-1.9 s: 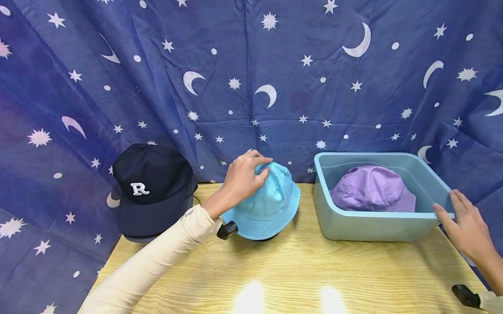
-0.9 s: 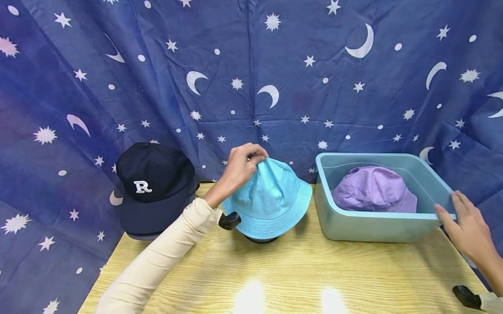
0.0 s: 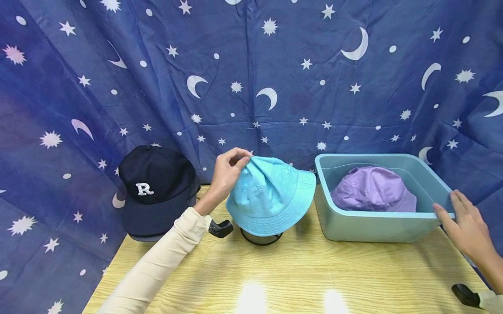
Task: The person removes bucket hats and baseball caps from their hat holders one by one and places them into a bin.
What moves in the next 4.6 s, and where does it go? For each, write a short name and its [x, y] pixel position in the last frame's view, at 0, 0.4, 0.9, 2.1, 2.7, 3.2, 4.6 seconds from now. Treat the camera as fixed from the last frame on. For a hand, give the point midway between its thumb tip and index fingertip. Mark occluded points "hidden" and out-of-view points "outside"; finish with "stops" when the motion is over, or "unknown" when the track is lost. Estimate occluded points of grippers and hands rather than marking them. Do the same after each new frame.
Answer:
light blue bucket hat: [270, 196] [269, 190] [268, 197] [270, 201] [270, 194] [262, 182] [267, 187]
left hand: [250, 156] [244, 155] [258, 163] [272, 181] [266, 156] [244, 145] [255, 145]

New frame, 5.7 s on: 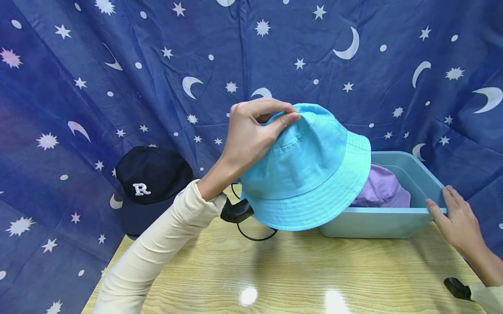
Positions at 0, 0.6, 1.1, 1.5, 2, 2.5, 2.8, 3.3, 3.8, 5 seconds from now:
light blue bucket hat: [307, 169] [339, 168] [362, 166] [381, 161] [395, 156] [390, 167] [389, 178] [377, 185] [383, 188] [369, 187]
left hand: [297, 115] [330, 113] [354, 114] [372, 115] [390, 115] [384, 133] [385, 153] [382, 183] [383, 179] [360, 178]

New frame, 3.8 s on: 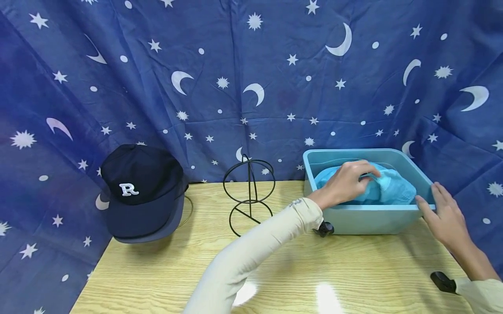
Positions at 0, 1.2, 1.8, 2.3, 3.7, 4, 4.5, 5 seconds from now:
light blue bucket hat: [374, 185] [360, 184] stops
left hand: [374, 177] [352, 176] [322, 165] [305, 162] [227, 161] [211, 163] [189, 167] [162, 160]

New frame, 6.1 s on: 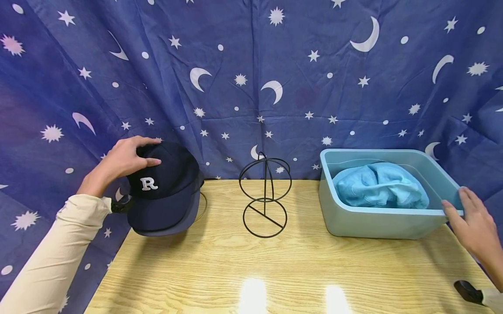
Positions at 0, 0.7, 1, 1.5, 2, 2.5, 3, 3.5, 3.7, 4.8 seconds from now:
navy baseball cap with white R: [163, 187] [164, 188] [167, 188] [167, 182] [162, 177] [162, 154] [202, 158] [267, 165] [276, 158] [317, 146]
left hand: [160, 151] [161, 147] [159, 146] [149, 136] [139, 127] [130, 105] [157, 89] [200, 88] [216, 85] [294, 81]

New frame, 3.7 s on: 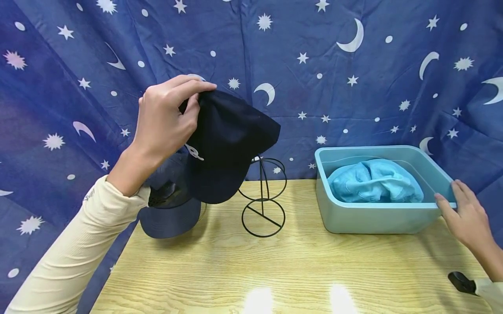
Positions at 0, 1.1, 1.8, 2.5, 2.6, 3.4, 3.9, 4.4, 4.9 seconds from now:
navy baseball cap with white R: [228, 144] [291, 141] [330, 141] [360, 143] [363, 144] [381, 146] [382, 169] [383, 171] [384, 172]
left hand: [204, 89] [276, 82] [312, 82] [339, 89] [343, 90] [364, 100] [375, 132] [386, 153] [383, 171]

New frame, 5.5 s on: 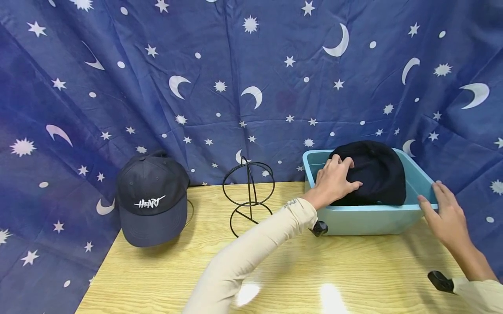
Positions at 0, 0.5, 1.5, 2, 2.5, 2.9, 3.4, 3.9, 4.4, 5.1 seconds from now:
left hand: [357, 175] [356, 174] [333, 170] [299, 165] [271, 163] [251, 163] [228, 161] [209, 160] [193, 160] [174, 160]

